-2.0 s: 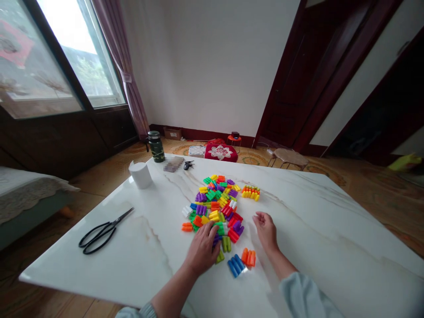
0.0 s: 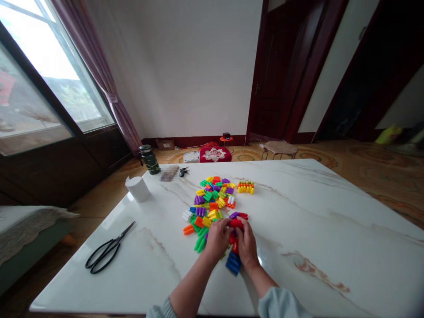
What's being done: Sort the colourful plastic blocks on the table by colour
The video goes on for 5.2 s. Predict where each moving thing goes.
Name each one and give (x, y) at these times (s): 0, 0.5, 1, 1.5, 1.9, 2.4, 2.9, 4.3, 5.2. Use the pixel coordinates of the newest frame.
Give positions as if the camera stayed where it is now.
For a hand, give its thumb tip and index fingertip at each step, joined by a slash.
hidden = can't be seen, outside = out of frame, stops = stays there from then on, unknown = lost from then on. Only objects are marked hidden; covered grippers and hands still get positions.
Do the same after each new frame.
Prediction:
small red block: (235, 223) (242, 225) (236, 214) (248, 197) (243, 192) stops
small red block: (242, 216) (242, 216) (242, 216) (242, 216) (242, 216) (242, 216) (242, 216) (234, 202) (254, 195)
left hand: (229, 228)/(234, 222) (223, 258)/(224, 229) (222, 257)/(224, 230) (219, 255)/(223, 233) (218, 255)/(223, 233) stops
right hand: (239, 227)/(238, 219) (241, 226)/(247, 217) (234, 213)/(235, 211) (251, 198)/(249, 194) (247, 194)/(246, 191) (241, 210)/(241, 208) (241, 227)/(236, 216) (234, 203)/(234, 201) (255, 196)/(257, 194)

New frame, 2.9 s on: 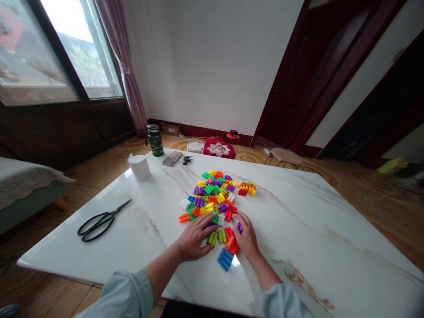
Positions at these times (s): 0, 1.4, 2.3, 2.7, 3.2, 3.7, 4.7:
small red block: (233, 209) (235, 200) (254, 197) (249, 194) stops
small white block: (231, 198) (231, 198) (231, 198) (231, 198) (231, 198) (231, 199) (242, 196)
right hand: (237, 226)/(233, 214) (235, 202)/(235, 199) (255, 199)/(257, 197) (252, 196)/(253, 198) (243, 202)/(241, 200) (235, 204)/(227, 197) (244, 197)/(244, 195)

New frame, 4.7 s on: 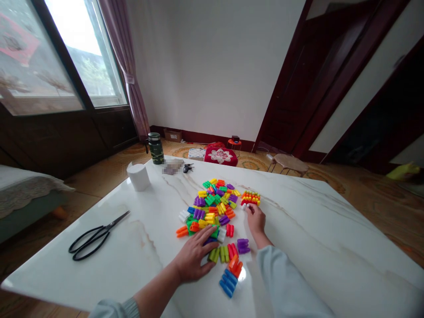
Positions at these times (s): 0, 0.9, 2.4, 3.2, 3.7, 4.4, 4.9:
small white block: (221, 235) hidden (234, 248) (254, 208) stops
small blue block: hidden hidden (205, 221) (215, 231) stops
left hand: (211, 264)/(220, 247) (212, 265)/(220, 245) (211, 227)/(210, 221) (216, 252)/(221, 232) (216, 252)/(220, 231) (180, 226)/(187, 210) (182, 214)/(187, 207)
right hand: (248, 208)/(247, 205) (222, 237)/(219, 228) (237, 243)/(236, 243) (258, 209)/(257, 206) (260, 214)/(260, 212) (235, 246)/(236, 230) (236, 246)/(239, 228)

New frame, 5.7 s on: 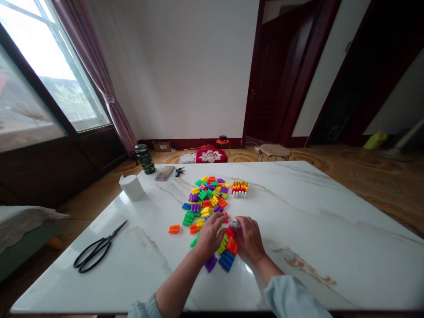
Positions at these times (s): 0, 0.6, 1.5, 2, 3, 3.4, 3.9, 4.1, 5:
small white block: (235, 223) (257, 204) (250, 194) stops
small purple block: (236, 227) (236, 227) (236, 227) (236, 227) (238, 222) (240, 219) (243, 218) (245, 221) (240, 199)
left hand: (224, 228)/(230, 218) (207, 232)/(209, 218) stops
right hand: (235, 226)/(235, 220) (256, 206)/(258, 204) (251, 196)/(254, 192) (253, 200)/(255, 193) (237, 226)/(237, 217) (240, 222)/(241, 214) (242, 221)/(245, 211) (241, 221)/(245, 215) (237, 200)/(241, 195)

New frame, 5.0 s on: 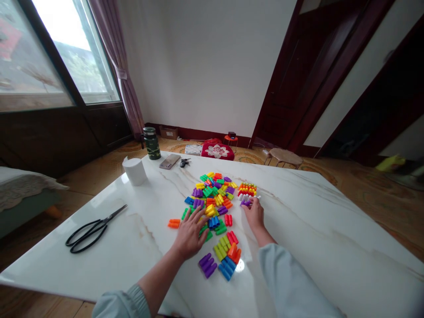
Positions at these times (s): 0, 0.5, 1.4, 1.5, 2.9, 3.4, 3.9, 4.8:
small purple block: hidden hidden (218, 185) (217, 185) hidden (246, 201) stops
left hand: (207, 230)/(211, 219) (207, 230)/(211, 218) (213, 192)/(220, 184) (214, 189)/(221, 184) (256, 202)/(258, 203) (247, 201)/(249, 198) (211, 217)/(212, 205) (217, 224)/(221, 219)
right hand: (243, 204)/(248, 199) (245, 202)/(249, 199) (248, 222)/(252, 214) (248, 222)/(251, 214) (252, 223)/(259, 214) stops

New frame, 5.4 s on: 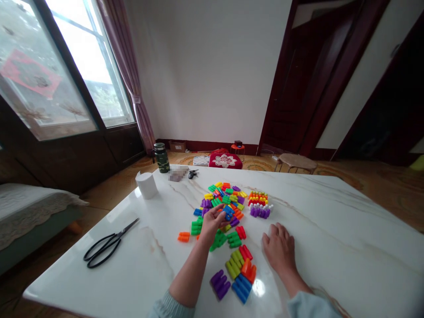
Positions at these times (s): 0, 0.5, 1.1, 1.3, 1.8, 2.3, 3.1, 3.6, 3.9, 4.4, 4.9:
small blue block: (228, 212) (239, 236) (239, 236) (239, 236) (239, 236) (239, 236) (239, 236) (239, 236) (239, 236) (239, 236) hidden
left hand: (227, 211)/(225, 205) (217, 207)/(217, 212) (226, 214)/(222, 224) (225, 214)/(222, 223) (226, 215)/(223, 224) (226, 214)/(223, 224) (226, 214)/(222, 224) (226, 214)/(222, 224) (226, 214)/(222, 223) (224, 215)/(222, 223) (222, 216)/(223, 221)
right hand: (268, 234)/(272, 228) (269, 234)/(272, 227) (239, 203)/(232, 192) (234, 201)/(229, 195) (243, 222)/(241, 220) (231, 209)/(224, 200) (264, 221)/(263, 217) (262, 219)/(260, 216) (263, 219)/(262, 214) (226, 205)/(223, 202) (211, 206)/(217, 198)

